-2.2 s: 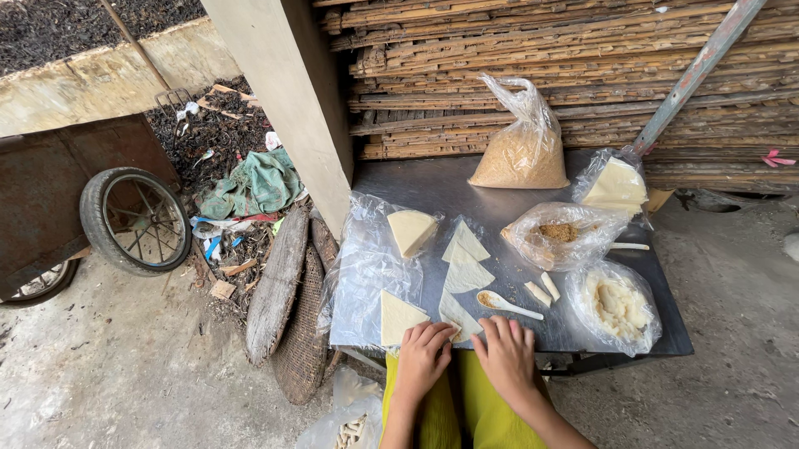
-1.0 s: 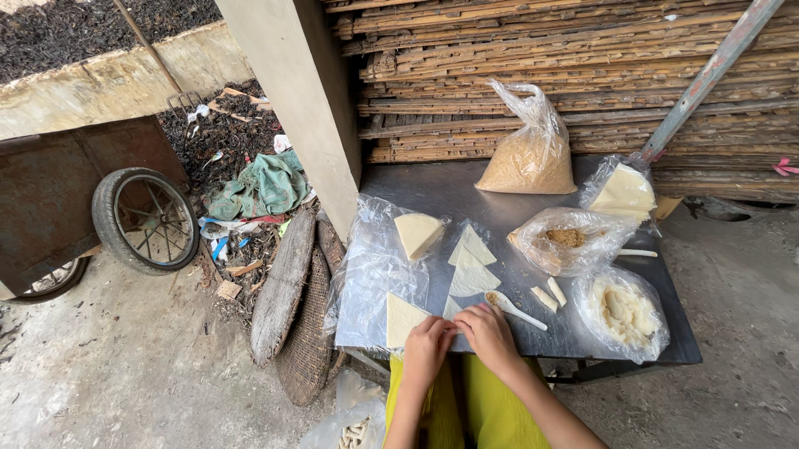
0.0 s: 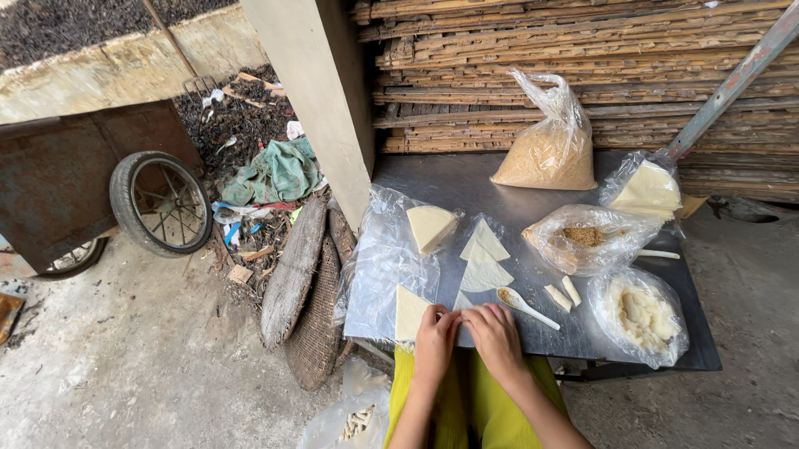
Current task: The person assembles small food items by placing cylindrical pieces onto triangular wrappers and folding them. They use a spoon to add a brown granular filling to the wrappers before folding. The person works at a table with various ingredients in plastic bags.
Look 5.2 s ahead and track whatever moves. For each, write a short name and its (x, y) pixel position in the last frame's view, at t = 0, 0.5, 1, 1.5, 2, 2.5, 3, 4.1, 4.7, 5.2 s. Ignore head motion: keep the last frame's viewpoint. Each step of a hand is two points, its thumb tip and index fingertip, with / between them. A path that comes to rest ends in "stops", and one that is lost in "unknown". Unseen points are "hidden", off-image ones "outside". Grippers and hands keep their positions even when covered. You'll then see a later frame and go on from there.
white plastic spoon: (518, 303) (518, 303) (518, 303) (518, 303) (518, 303) (518, 303) (530, 305) (614, 261) (514, 333) (517, 334)
thin triangular wrapper: (459, 311) (463, 308) (462, 306) (464, 308) (479, 297) (564, 286) stops
thin triangular wrapper: (482, 272) (482, 272) (482, 272) (482, 272) (482, 272) (482, 272) (488, 269) (490, 322) stops
left hand: (459, 319)/(457, 311) (458, 318)/(460, 310) (457, 316)/(459, 306) (463, 315)/(463, 300) (475, 307)/(478, 290) (469, 300)/(468, 285) (470, 279)/(469, 277) (483, 341)/(483, 336) (476, 353)/(474, 344) (476, 346)/(474, 342)
right hand: (465, 322)/(465, 312) (468, 321)/(467, 309) (465, 312)/(468, 303) (471, 317)/(473, 303) (495, 305)/(500, 290) (565, 296)/(577, 285) (548, 313)/(552, 312) (630, 272)/(629, 269) (528, 335)/(527, 327) (532, 341)/(529, 329)

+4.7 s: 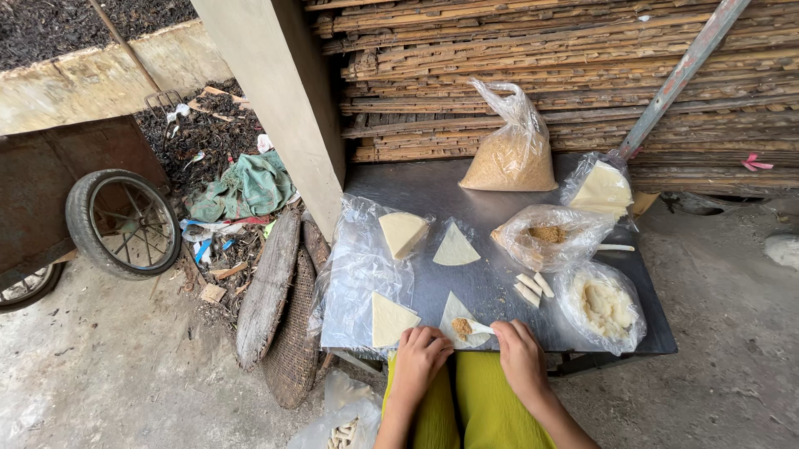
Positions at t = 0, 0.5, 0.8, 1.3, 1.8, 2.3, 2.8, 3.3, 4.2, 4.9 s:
white plastic spoon: (474, 327) (480, 329) (482, 327) (483, 323) (497, 312) stops
thin triangular wrapper: (462, 323) (461, 323) (462, 322) (462, 321) (461, 321) (462, 322) (458, 319) (453, 312) (454, 312) (453, 305)
left hand: (448, 352)/(446, 343) (448, 345)/(446, 341) (448, 346)/(447, 338) (452, 346)/(451, 339) (455, 345)/(454, 334) (459, 354)/(452, 328) (456, 345)/(453, 334) (451, 320)/(451, 313) (452, 321)/(453, 315) (448, 312)/(448, 306)
right hand: (498, 332)/(496, 324) (501, 337)/(498, 325) (502, 338)/(499, 327) (502, 339)/(501, 330) (516, 330)/(516, 325) (478, 341)/(490, 328) (461, 346)/(466, 325) (459, 320)/(461, 315) (463, 322)/(458, 312) (461, 316)/(456, 306)

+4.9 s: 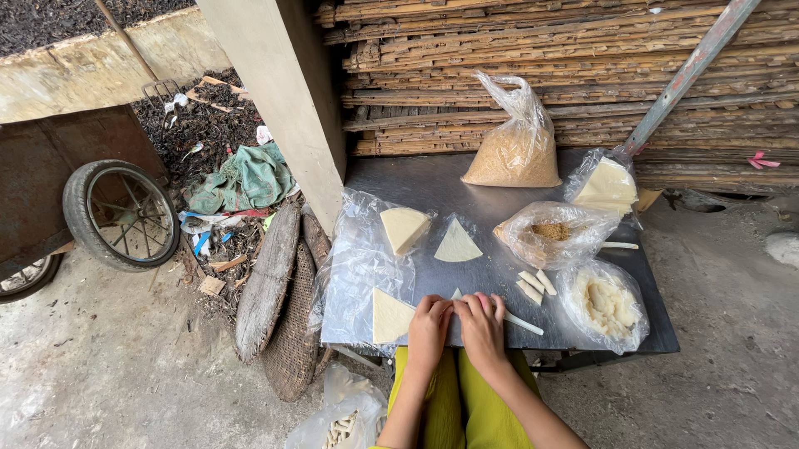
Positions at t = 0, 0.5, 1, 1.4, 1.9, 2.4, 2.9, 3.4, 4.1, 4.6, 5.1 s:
white plastic spoon: (514, 319) (514, 319) (514, 319) (514, 319) (503, 306) (504, 310) (491, 312) (464, 315) (507, 295) stops
thin triangular wrapper: (454, 302) (454, 300) (449, 290) (488, 279) (549, 277) stops
thin triangular wrapper: (457, 244) (457, 244) (457, 244) (457, 244) (462, 236) (457, 245) (457, 310) (456, 309) (459, 311) (456, 308) (446, 315)
left hand: (450, 309)/(450, 303) (449, 306)/(449, 299) (440, 303)/(441, 284) (446, 289)/(443, 267) (456, 248)/(453, 244) (446, 259)/(446, 255) (452, 341)/(451, 332) (445, 337)/(440, 333) (446, 328)/(443, 316) (454, 339)/(454, 326) (440, 324)/(437, 320)
right hand: (462, 313)/(458, 303) (460, 307)/(458, 295) (451, 311)/(458, 282) (489, 286)/(491, 267) (516, 316)/(526, 312) (520, 313)/(522, 315) (512, 321)/(509, 314) (486, 329)/(475, 316) (498, 318)/(508, 305) (465, 327)/(467, 314) (453, 325)/(453, 320)

